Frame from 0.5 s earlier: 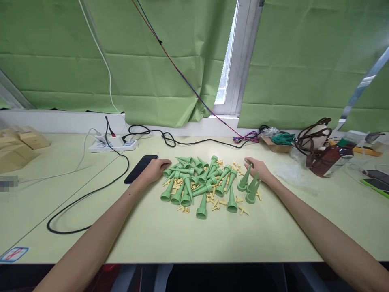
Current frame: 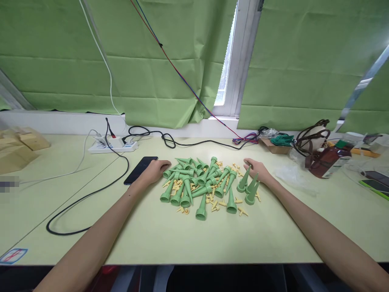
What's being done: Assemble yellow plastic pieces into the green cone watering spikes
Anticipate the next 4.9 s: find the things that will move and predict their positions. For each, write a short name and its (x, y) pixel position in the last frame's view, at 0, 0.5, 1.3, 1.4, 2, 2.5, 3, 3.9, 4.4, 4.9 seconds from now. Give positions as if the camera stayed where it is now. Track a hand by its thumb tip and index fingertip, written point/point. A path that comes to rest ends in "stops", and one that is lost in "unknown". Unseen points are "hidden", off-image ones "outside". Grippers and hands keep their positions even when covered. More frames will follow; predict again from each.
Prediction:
green cone watering spike: (202, 191) (202, 191) (202, 191) (202, 191) (203, 188) (205, 191) (207, 186) (209, 206) (211, 188) (211, 187)
pile of green cones and yellow pieces: (199, 182) (199, 182) (199, 182) (199, 182) (199, 182) (199, 182) (199, 179) (198, 178) (197, 171) (197, 170)
left hand: (169, 166)/(173, 166) (168, 165)/(173, 166) (167, 163)/(171, 165) (166, 163)/(171, 164) (206, 190)/(206, 189) (201, 196)/(207, 189) (203, 191)/(213, 182) (201, 207)/(200, 211) (205, 193)/(206, 194) (205, 192)/(206, 195)
right hand: (245, 165)/(242, 160) (245, 165)/(242, 161) (245, 166)/(242, 161) (245, 166)/(242, 161) (245, 166)/(242, 161) (245, 166)/(242, 161) (244, 166)/(241, 162) (215, 216)/(203, 200) (214, 202)/(203, 191) (215, 199)/(205, 184)

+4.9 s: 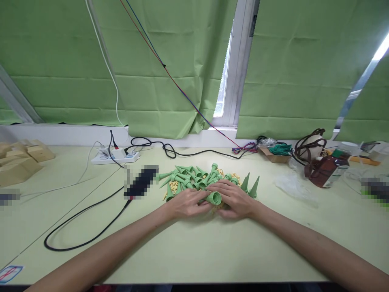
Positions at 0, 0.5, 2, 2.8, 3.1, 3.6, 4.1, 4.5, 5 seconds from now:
green cone watering spike: (213, 198) (208, 190) (210, 195) (210, 196) (205, 187) (207, 189) stops
left hand: (206, 203)/(207, 206) (202, 201)/(216, 198) (209, 202)/(215, 193) (209, 202)/(215, 193) (205, 194)/(205, 181) (206, 196)/(208, 183) (207, 197)/(209, 185) stops
right hand: (216, 210)/(206, 195) (219, 198)/(211, 197) (214, 206)/(214, 208) (214, 206)/(213, 210) (218, 196)/(213, 197) (212, 209)/(211, 207) (212, 206)/(211, 207) stops

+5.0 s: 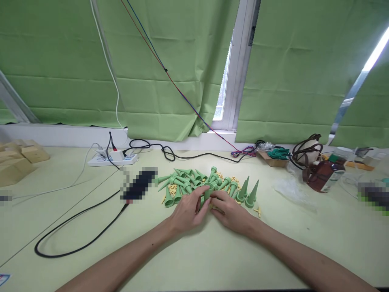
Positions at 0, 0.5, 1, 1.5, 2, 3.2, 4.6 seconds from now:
green cone watering spike: (207, 195) (209, 201) (210, 202) (209, 202) (206, 197) stops
small yellow plastic valve piece: (211, 204) (215, 197) (216, 192) (214, 193) stops
left hand: (207, 201)/(210, 189) (212, 197)/(208, 182) (213, 196)/(208, 185) (214, 198)/(209, 190) (211, 200)/(209, 192) stops
right hand: (213, 209)/(209, 211) (220, 196)/(216, 191) (222, 193)/(216, 191) (221, 195)/(215, 193) (220, 196)/(214, 193) (220, 196)/(223, 208) (218, 198)/(213, 198)

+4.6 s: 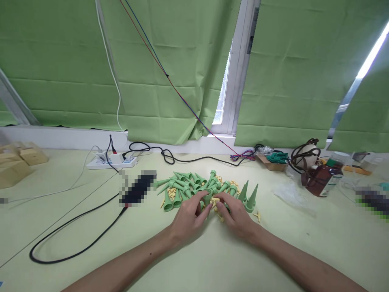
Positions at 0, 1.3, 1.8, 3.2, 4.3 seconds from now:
right hand: (217, 202)/(213, 201) (216, 202)/(213, 206) (215, 202)/(212, 205) (215, 202)/(215, 209) (215, 202)/(217, 211)

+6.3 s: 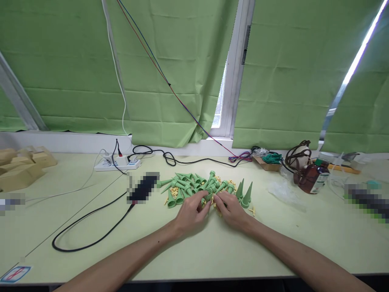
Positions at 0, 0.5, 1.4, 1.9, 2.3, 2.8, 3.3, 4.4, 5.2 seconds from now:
left hand: (209, 202)/(209, 197) (210, 203)/(212, 204) (209, 203)/(211, 201) (209, 202)/(213, 199) (209, 202)/(213, 198) (210, 202)/(213, 196) (210, 203)/(212, 199) (211, 204)/(214, 195) (207, 200)/(202, 212)

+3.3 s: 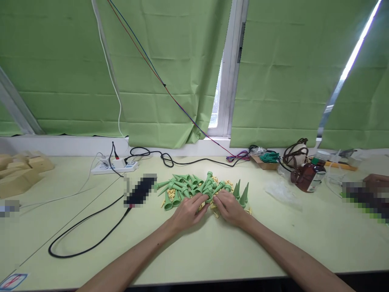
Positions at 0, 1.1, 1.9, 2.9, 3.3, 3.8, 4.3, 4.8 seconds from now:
left hand: (207, 205)/(209, 201) (207, 206)/(210, 197) (203, 202)/(198, 214) (202, 202)/(202, 210) (208, 209)/(205, 208) (203, 203)/(213, 196) (203, 200)/(204, 196) (202, 198)/(206, 201)

